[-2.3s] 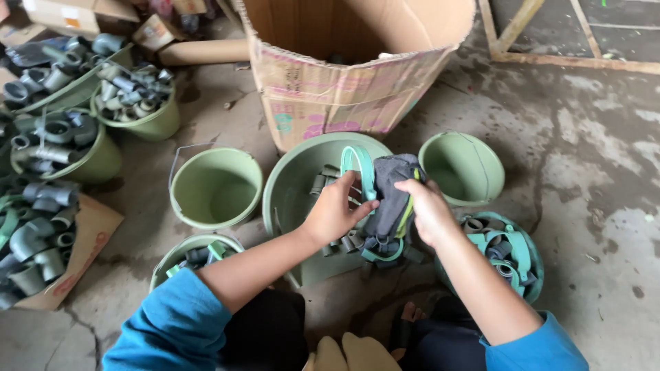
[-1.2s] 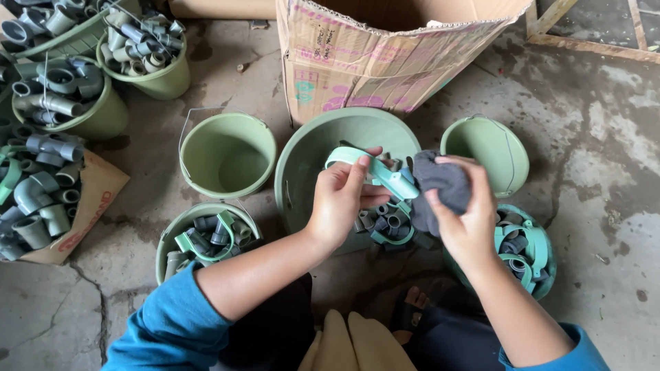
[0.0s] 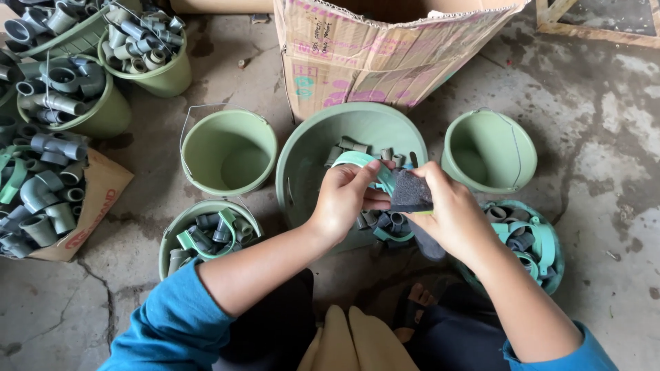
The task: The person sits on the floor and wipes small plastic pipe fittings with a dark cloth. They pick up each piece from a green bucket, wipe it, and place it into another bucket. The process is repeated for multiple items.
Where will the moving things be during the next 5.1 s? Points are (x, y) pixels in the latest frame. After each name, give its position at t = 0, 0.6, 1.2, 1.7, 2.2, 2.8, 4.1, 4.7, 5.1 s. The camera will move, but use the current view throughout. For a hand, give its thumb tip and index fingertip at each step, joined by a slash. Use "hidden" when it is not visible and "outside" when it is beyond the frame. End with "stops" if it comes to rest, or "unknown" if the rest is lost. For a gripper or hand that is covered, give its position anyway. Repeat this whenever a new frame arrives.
dark gray cloth glove: (412, 201) (395, 205) (420, 169) (438, 192) (452, 193) (440, 192) (438, 186) (456, 196) (438, 213)
mint green pipe clamp: (366, 167) (381, 158) (396, 209) (380, 165) (388, 185) (391, 188) (405, 173) (406, 169) (391, 157)
left hand: (378, 159)/(388, 184) (376, 166)/(392, 204) (397, 193)/(404, 236) (355, 147)/(373, 170) (387, 182)/(373, 185) (386, 193)/(371, 191) (399, 204)/(386, 194) (391, 202)/(381, 192) (362, 187)/(369, 171)
right hand: (406, 209)/(413, 179) (377, 207)/(393, 173) (408, 169)/(416, 155) (426, 162)/(429, 163) (455, 159)/(453, 168) (452, 158)/(448, 164) (422, 169)/(430, 153) (436, 182)/(449, 160) (436, 173)/(447, 170)

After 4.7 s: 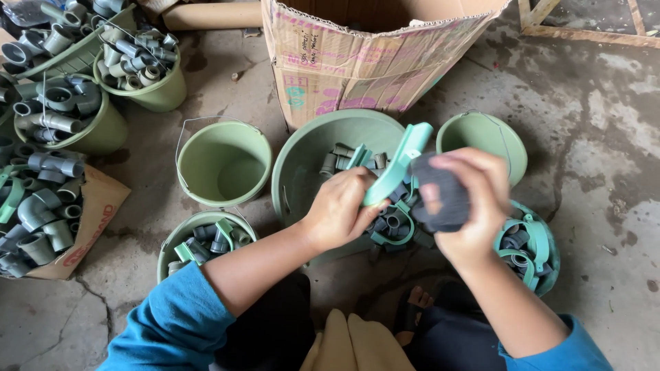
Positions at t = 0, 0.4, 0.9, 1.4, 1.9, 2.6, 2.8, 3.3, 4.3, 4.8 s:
dark gray cloth glove: (441, 194) (428, 212) (476, 200) (488, 183) (383, 208) (390, 267) (389, 296) (380, 270) (217, 217) (197, 239)
mint green pipe clamp: (395, 170) (379, 159) (374, 181) (388, 189) (397, 210) (374, 231) (366, 222) (360, 219) (183, 208) (185, 265)
left hand: (381, 203)/(372, 193) (352, 189)/(359, 174) (357, 159)/(369, 167) (364, 159)/(380, 194) (358, 161)/(394, 164) (383, 211)/(394, 198) (370, 199)/(386, 193) (365, 196)/(379, 187) (175, 240)/(160, 199) (197, 282)/(198, 260)
right hand: (422, 181)/(434, 159) (424, 172)/(436, 170) (488, 184)/(483, 154) (481, 176)/(500, 156) (369, 201)/(367, 186) (373, 281)/(360, 266) (380, 309)/(362, 298) (364, 282)/(348, 266) (194, 203)/(203, 189) (171, 237)/(176, 223)

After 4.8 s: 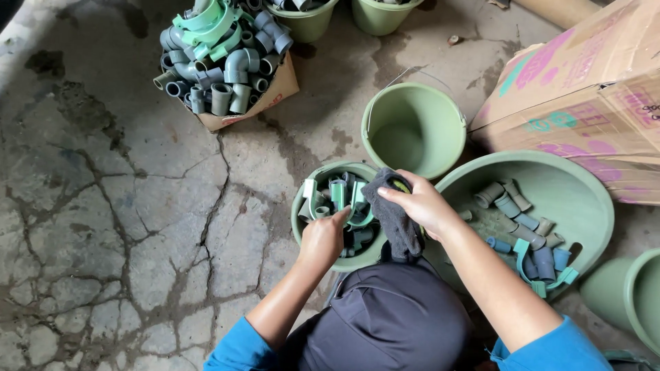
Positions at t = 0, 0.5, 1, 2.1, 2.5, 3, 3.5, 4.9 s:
dark gray cloth glove: (394, 211) (493, 223) outside (620, 337) (628, 337) outside outside outside
mint green pipe clamp: (332, 204) (350, 202) stops
gray PVC pipe coupling: (500, 221) (500, 221) (500, 221) (497, 218) (512, 214) (583, 263) (552, 308) (507, 335)
left hand: (337, 228)/(347, 210) (365, 235)/(368, 209) (529, 274)/(552, 256) (534, 240)/(530, 243) (544, 235)/(556, 234) outside outside outside
right hand: (376, 194)/(379, 180) (479, 205)/(483, 191) outside (643, 333)/(636, 326) (659, 334)/(647, 329) outside outside outside

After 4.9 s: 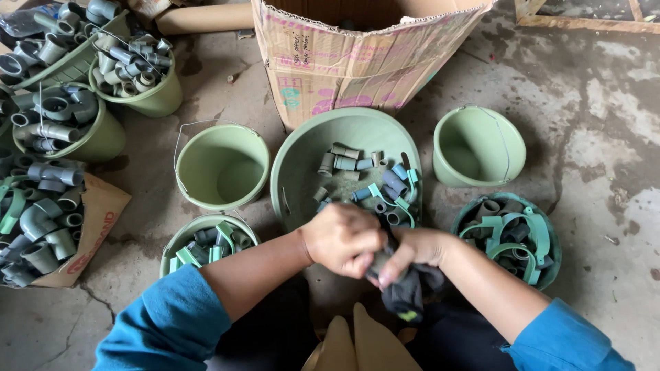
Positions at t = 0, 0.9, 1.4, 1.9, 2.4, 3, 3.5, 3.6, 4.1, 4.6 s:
dark gray cloth glove: (404, 283) (416, 182) (405, 193) (391, 223) (410, 205) (418, 217) (411, 210) (402, 227) (406, 207) (404, 206)
gray PVC pipe coupling: (379, 260) (394, 193) (370, 205) (373, 195) (375, 200) (389, 202) (385, 190) (380, 185) (346, 176) (376, 190)
left hand: (368, 259)/(377, 248) (388, 207)/(378, 194) (362, 200)/(370, 228) (373, 197)/(357, 174) (357, 171)/(353, 178) (371, 190)/(375, 184) (369, 191)/(378, 194) (381, 203)/(377, 180) (363, 190)/(344, 162) (372, 204)/(379, 181)
right hand: (379, 292)/(372, 270) (424, 180)/(409, 167) (379, 211)/(396, 171) (381, 203)/(385, 187) (376, 218)/(399, 204) (396, 222)/(404, 192) (389, 210)/(400, 184) (386, 195)/(394, 191) (409, 184)/(400, 179) (380, 211)/(388, 186)

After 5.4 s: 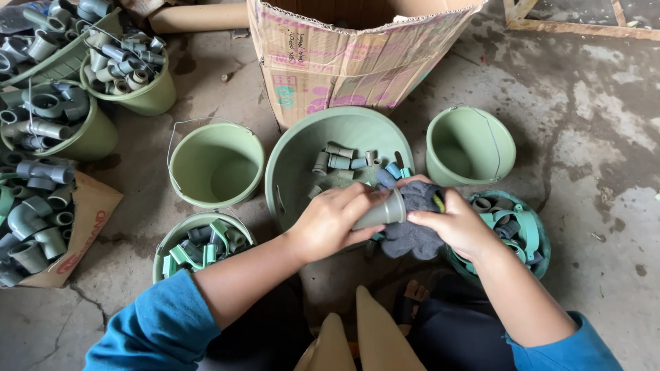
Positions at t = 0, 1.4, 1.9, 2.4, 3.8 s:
dark gray cloth glove: (415, 222) (405, 216) (401, 207) (436, 184) (401, 230)
gray PVC pipe coupling: (379, 209) (383, 195) (362, 215) (366, 176) (385, 206)
left hand: (381, 223)/(383, 197) (376, 210)/(374, 179) (357, 185)/(355, 232) (360, 194)/(358, 166) (371, 216)/(375, 185)
right hand: (402, 218)/(394, 188) (388, 209)/(405, 184) (376, 235)/(389, 213) (457, 158)/(458, 159) (416, 167)/(404, 187)

